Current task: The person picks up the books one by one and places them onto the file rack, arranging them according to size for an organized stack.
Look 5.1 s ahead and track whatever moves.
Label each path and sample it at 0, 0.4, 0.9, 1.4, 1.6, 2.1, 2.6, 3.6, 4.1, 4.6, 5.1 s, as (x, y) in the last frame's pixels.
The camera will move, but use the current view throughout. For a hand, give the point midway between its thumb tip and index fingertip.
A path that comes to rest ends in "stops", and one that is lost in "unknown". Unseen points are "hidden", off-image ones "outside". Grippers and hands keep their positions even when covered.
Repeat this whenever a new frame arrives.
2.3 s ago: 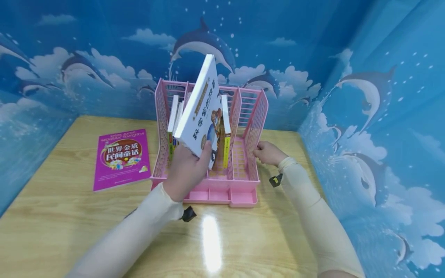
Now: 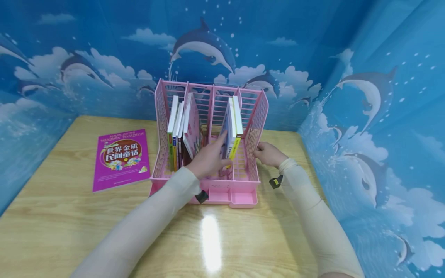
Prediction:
purple fairy tale book: (122, 159) (122, 159) (122, 159) (122, 159) (121, 160) (123, 158) (124, 157) (111, 132) (103, 127) (96, 109) (87, 79)
left hand: (229, 145) (226, 142) (117, 116) (86, 150) (94, 161) (104, 162) (98, 157) (103, 137) (108, 139) (105, 124) (108, 104)

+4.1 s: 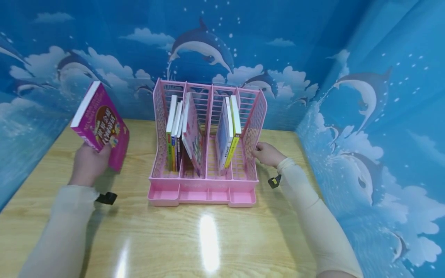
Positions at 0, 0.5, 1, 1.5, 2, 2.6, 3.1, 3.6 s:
purple fairy tale book: (102, 127) (95, 109) (89, 79) (157, 82) (200, 98) (222, 120) (225, 127) hidden
left hand: (106, 139) (103, 124) (107, 103) (168, 111) (206, 124) (220, 140) (225, 143) unknown

